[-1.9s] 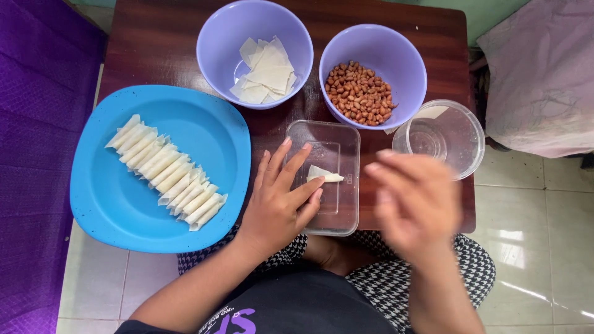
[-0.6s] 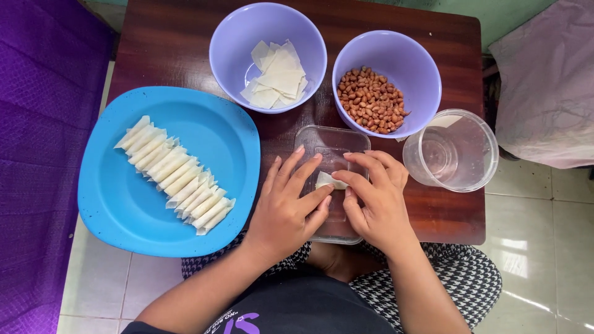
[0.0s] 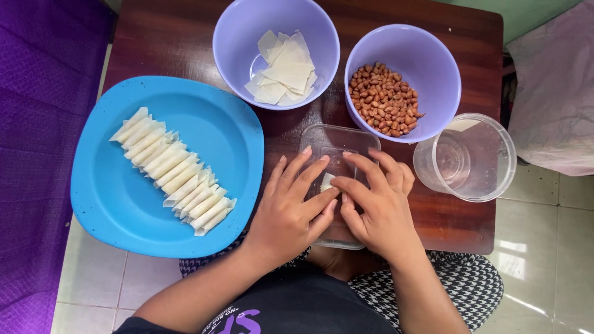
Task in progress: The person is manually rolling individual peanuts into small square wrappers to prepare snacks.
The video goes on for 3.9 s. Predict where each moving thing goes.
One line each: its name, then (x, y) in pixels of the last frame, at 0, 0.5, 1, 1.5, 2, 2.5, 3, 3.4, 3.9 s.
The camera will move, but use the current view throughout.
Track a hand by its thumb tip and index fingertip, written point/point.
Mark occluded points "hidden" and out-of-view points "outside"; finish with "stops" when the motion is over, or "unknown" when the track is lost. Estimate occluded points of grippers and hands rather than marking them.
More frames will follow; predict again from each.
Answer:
white rolled wrapper: (329, 183) (328, 183) (329, 183) (336, 186) (337, 193) (332, 190) (334, 186) (334, 185) (337, 195)
left hand: (333, 199)/(336, 192) (334, 199)/(336, 193) (333, 199)/(336, 192) (334, 200)/(336, 191) (330, 199)/(332, 189) (327, 195)/(325, 187) (324, 190)/(325, 184) (327, 191)/(326, 184) (336, 200)/(331, 191)

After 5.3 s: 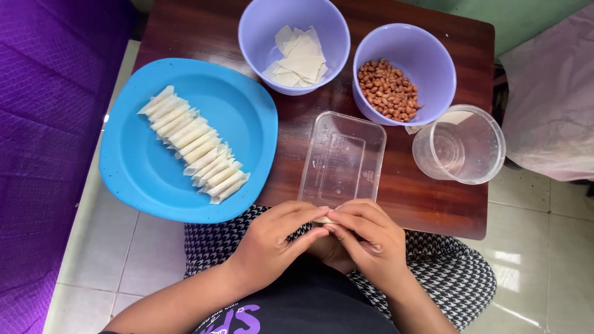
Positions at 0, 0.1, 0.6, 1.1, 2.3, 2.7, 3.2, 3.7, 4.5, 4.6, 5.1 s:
white rolled wrapper: (324, 220) (312, 223) (210, 180) (152, 106) (159, 101) stops
white wrapper sheet: hidden hidden hidden hidden hidden hidden hidden hidden (318, 41) (327, 56) (362, 196)
left hand: (324, 231)/(326, 210) (310, 231)/(312, 215) (200, 187)/(195, 181) (134, 111)/(137, 105) (140, 98)/(131, 87) (269, 56)/(268, 66) (279, 53)/(281, 65) (279, 53)/(279, 68) (299, 41)/(301, 54) (303, 54)/(303, 55) (334, 229)/(325, 214)
right hand: (331, 225)/(327, 215) (319, 228)/(313, 217) (211, 180)/(208, 174) (149, 96)/(147, 95) (178, 82)/(165, 72) (323, 44)/(315, 54) (328, 38)/(325, 49) (323, 39)/(320, 49) (324, 37)/(323, 32) (337, 60)/(338, 53) (366, 184)/(355, 182)

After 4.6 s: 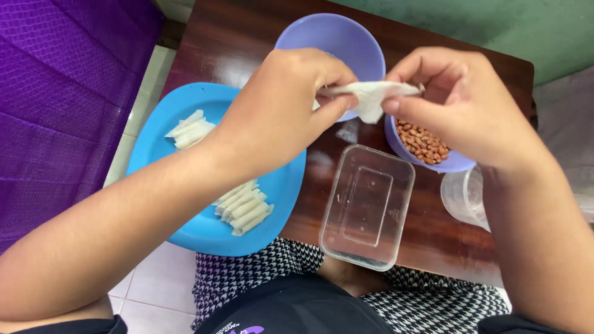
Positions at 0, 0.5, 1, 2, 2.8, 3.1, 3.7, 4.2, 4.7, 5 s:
white wrapper sheet: (370, 96) (393, 242) (362, 213) (370, 212) (370, 212) (370, 212) (370, 212) (370, 212) (370, 203) (372, 204)
left hand: (352, 101)/(351, 101) (366, 281)/(356, 262) (363, 243)/(367, 225) (411, 131)/(403, 125) (410, 108)/(426, 121) (397, 111)/(400, 120) (410, 125)/(406, 137) (423, 178)/(428, 179) (368, 231)/(376, 221) (370, 233)/(371, 228)
right hand: (383, 105)/(385, 97) (404, 236)/(389, 230) (374, 224)/(369, 212) (444, 162)/(436, 108) (474, 130)/(456, 116) (463, 139)/(449, 124) (434, 145)/(428, 142) (434, 194)/(439, 177) (382, 226)/(384, 216) (380, 230)/(383, 219)

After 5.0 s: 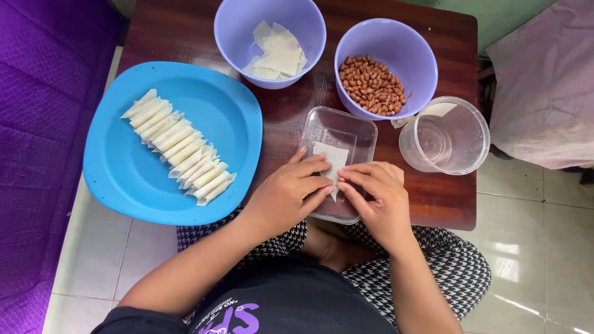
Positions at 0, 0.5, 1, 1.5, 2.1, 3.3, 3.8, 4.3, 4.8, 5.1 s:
left hand: (331, 190)/(332, 185) (327, 197)/(327, 191) (329, 194)/(325, 189) (328, 193)/(325, 194) (328, 193)/(323, 194) (328, 191)/(324, 189) (331, 190)/(325, 188) (330, 190)/(324, 189) (326, 189)/(324, 186) (324, 188)/(326, 181)
right hand: (339, 184)/(340, 173) (332, 188)/(332, 177) (330, 191)/(326, 182) (334, 193)/(332, 187) (332, 190)/(332, 187) (333, 194)/(330, 185) (334, 189)/(329, 183) (334, 189)/(340, 184) (332, 193)/(334, 187) (332, 192)/(333, 187)

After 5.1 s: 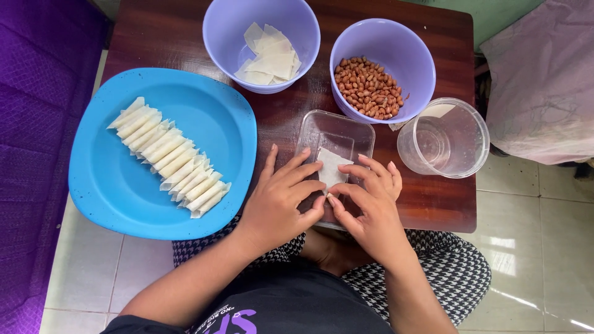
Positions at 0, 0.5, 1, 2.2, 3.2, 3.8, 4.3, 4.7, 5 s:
left hand: (323, 195)/(324, 189) (324, 197)/(330, 191) (325, 196)/(323, 192) (323, 193)/(321, 180) (324, 191)/(321, 186) (321, 188)/(320, 184) (320, 185)/(320, 174) stops
right hand: (330, 199)/(331, 194) (333, 196)/(329, 190) (332, 196)/(329, 187) (329, 191)/(328, 186) (329, 189)/(327, 181) (328, 190)/(327, 183) (329, 183)/(325, 177) stops

